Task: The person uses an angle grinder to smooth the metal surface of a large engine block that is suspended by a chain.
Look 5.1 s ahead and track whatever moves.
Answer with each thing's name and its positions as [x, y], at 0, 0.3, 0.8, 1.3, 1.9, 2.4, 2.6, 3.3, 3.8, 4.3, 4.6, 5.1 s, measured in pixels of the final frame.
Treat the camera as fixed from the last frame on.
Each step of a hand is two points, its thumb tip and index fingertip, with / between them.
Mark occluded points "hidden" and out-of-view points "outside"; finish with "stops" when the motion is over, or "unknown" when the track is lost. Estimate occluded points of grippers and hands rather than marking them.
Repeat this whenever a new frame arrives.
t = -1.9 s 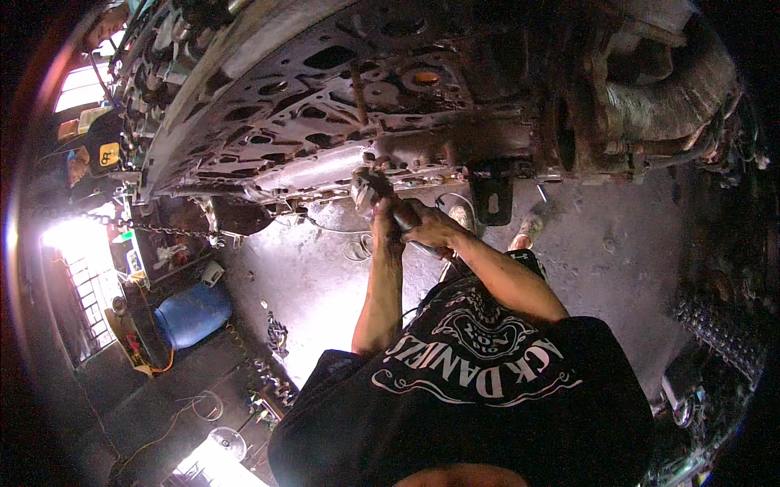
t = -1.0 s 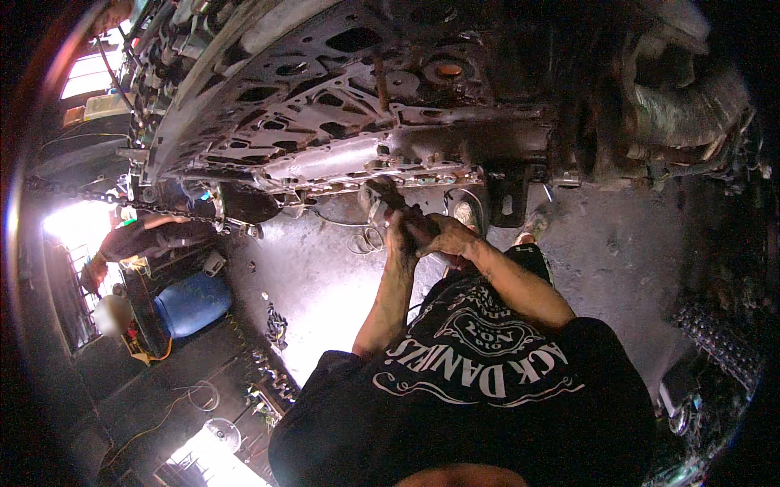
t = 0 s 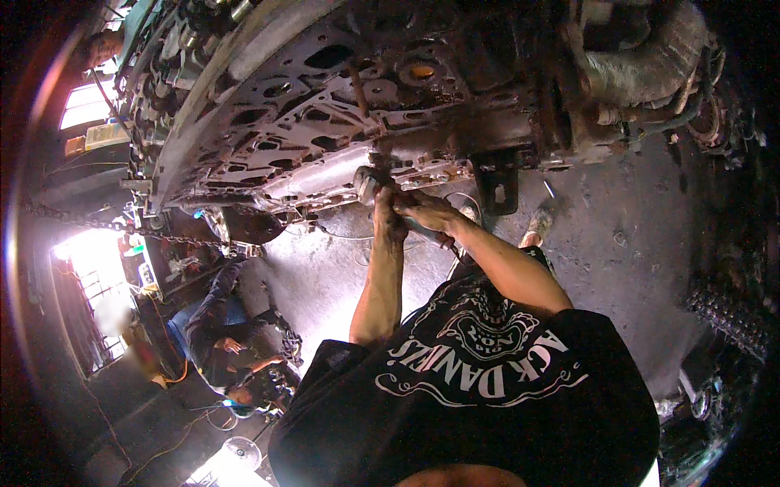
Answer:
red angle grinder with wire brush: [394, 205] [396, 207] [398, 209] [393, 203] [413, 212] [409, 200] [411, 198] [429, 219] [431, 205] [431, 198] [438, 194] [441, 192]
left hand: [391, 190]/[396, 189] [396, 199]/[399, 195] [392, 201]/[398, 196] [388, 190]/[395, 187] [411, 210]/[420, 202] [409, 192]/[413, 194] [416, 192]/[418, 191] [425, 223]/[430, 211] [430, 203]/[437, 198] [428, 194]/[433, 190] [438, 191]/[444, 187] [445, 191]/[452, 188]
right hand: [393, 213]/[399, 198] [401, 214]/[403, 205] [400, 221]/[406, 205] [394, 211]/[399, 194] [420, 249]/[416, 212] [412, 207]/[413, 200] [422, 203]/[418, 198] [438, 268]/[443, 228] [433, 244]/[444, 202] [429, 218]/[439, 195] [444, 208]/[445, 197] [446, 213]/[454, 203]

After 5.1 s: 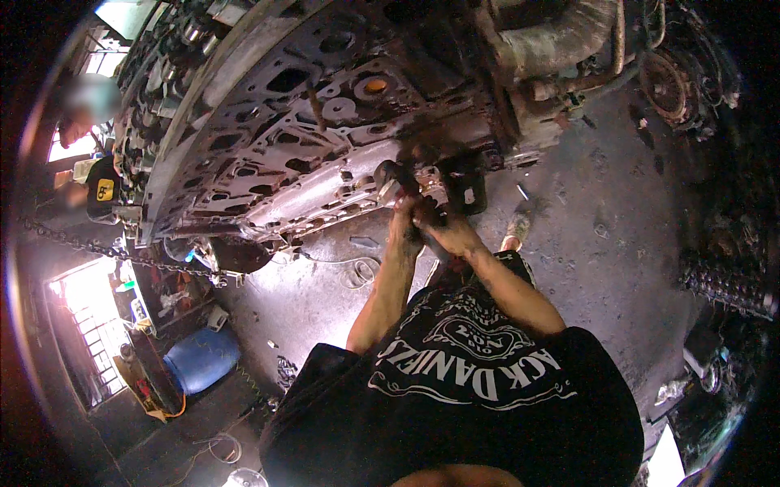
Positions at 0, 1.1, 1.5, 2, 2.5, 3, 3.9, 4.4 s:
red angle grinder with wire brush: [412, 200] [427, 196] [435, 204] [502, 204] [500, 186] [493, 185] [516, 180] [516, 202]
left hand: [416, 199]/[423, 195] [426, 196]/[428, 186] [436, 205]/[438, 195] [509, 199]/[512, 191] [508, 175]/[514, 170] [489, 180]/[492, 175] [521, 171]/[523, 168] [522, 198]/[516, 190]
right hand: [417, 217]/[426, 209] [430, 221]/[432, 202] [439, 244]/[448, 202] [524, 244]/[522, 190] [531, 209]/[514, 172] [520, 204]/[497, 167] [550, 203]/[536, 166] [552, 228]/[524, 181]

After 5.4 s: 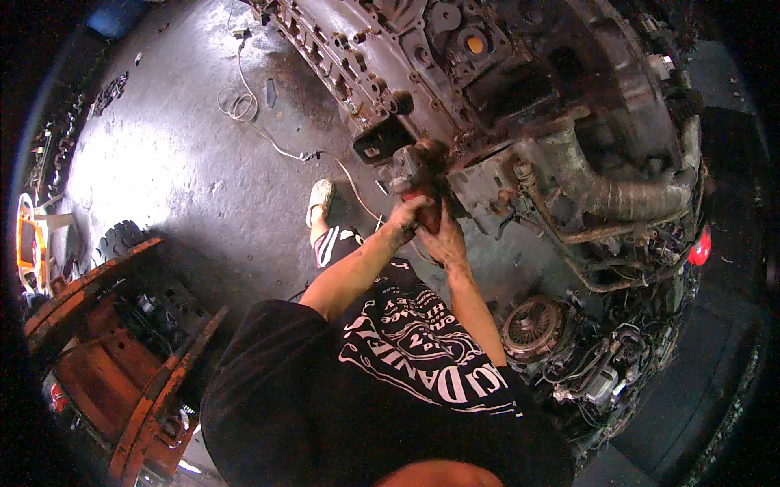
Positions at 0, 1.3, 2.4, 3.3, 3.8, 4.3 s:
red angle grinder with wire brush: [419, 196] [215, 329] [189, 328] [198, 164] [248, 15] outside
left hand: [430, 202]/[433, 197] [217, 337]/[211, 315] [194, 335]/[184, 316] [201, 168]/[215, 157] [253, 11]/[261, 14] outside
right hand: [418, 228]/[447, 194] [428, 319]/[429, 321] [379, 336]/[387, 323] [216, 200]/[222, 148] [246, 37]/[277, 16] outside

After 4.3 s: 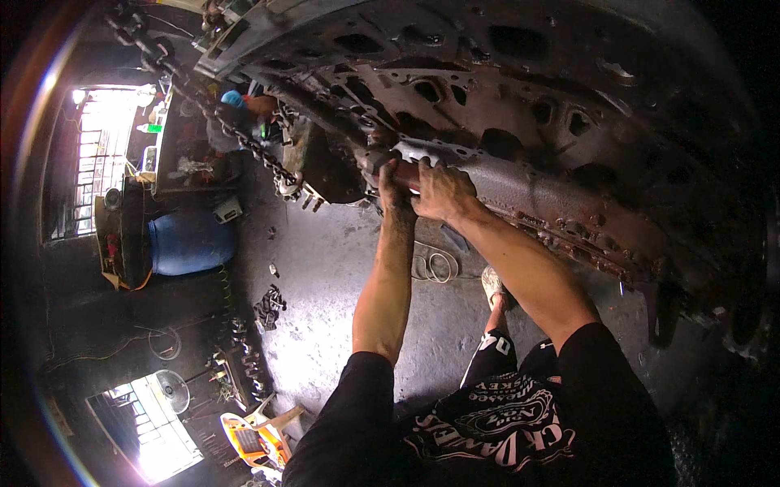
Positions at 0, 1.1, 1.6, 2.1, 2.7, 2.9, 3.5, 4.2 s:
red angle grinder with wire brush: [399, 173] [412, 234] [376, 182] [410, 181] [545, 336] [546, 392] [534, 485] [552, 485]
left hand: [393, 163]/[402, 161] [407, 231]/[412, 221] [366, 178]/[378, 170] [399, 175]/[415, 166] [532, 322]/[540, 307] [539, 394]/[546, 372] outside/[525, 482] outside/[544, 481]
right hand: [419, 201]/[431, 165] [431, 264]/[431, 227] [400, 208]/[398, 167] [436, 212]/[434, 182] [568, 362]/[575, 314] [589, 399]/[598, 361] [676, 388]/[677, 396] [694, 383]/[696, 369]

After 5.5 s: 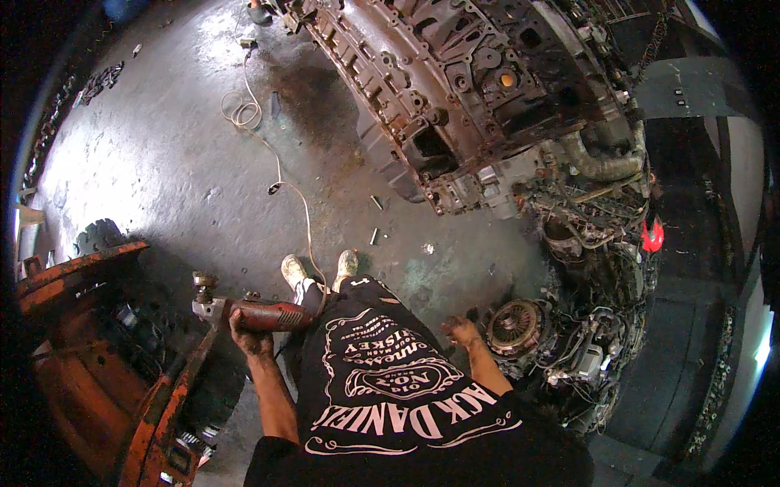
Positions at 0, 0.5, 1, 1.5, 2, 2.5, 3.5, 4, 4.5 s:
red angle grinder with wire brush: [253, 315] [303, 268] [404, 145] [424, 77] [422, 69] [420, 73] [409, 67] [419, 96] [410, 85]
left hand: [237, 314]/[243, 299] [295, 258]/[299, 254] [408, 141]/[405, 140] [422, 68]/[427, 72] [418, 63]/[423, 66] [419, 66]/[424, 68] [404, 61]/[410, 66] [419, 87]/[423, 88] [411, 78]/[414, 78]
right hand: [446, 337]/[440, 326] [365, 283]/[377, 250] [413, 180]/[425, 146] [429, 98]/[439, 86] [429, 84]/[439, 73] [419, 89]/[437, 72] [420, 76]/[425, 67] [424, 119]/[442, 89] [415, 105]/[425, 84]

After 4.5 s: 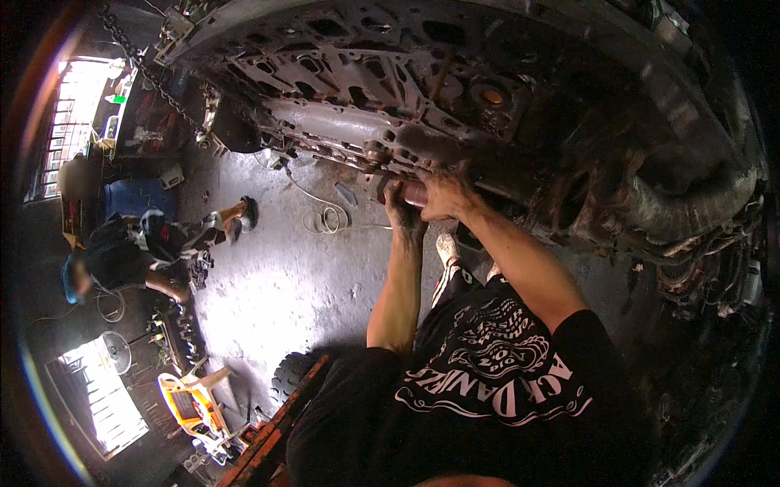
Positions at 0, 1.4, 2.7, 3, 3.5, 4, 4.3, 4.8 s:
red angle grinder with wire brush: [405, 191] [375, 169] [421, 191] [432, 192] [444, 204] [461, 207] [468, 204] [480, 194]
left hand: [397, 185]/[403, 173] [369, 159]/[379, 151] [415, 185]/[422, 174] [428, 186]/[437, 180] [441, 197]/[447, 186] [460, 201]/[469, 191] [463, 195]/[473, 189] [466, 186]/[480, 186]
right hand: [427, 210]/[418, 168] [385, 187]/[387, 142] [432, 210]/[430, 161] [441, 221]/[439, 176] [461, 234]/[465, 186] [470, 225]/[474, 180] [475, 227]/[476, 185] [477, 214]/[480, 180]

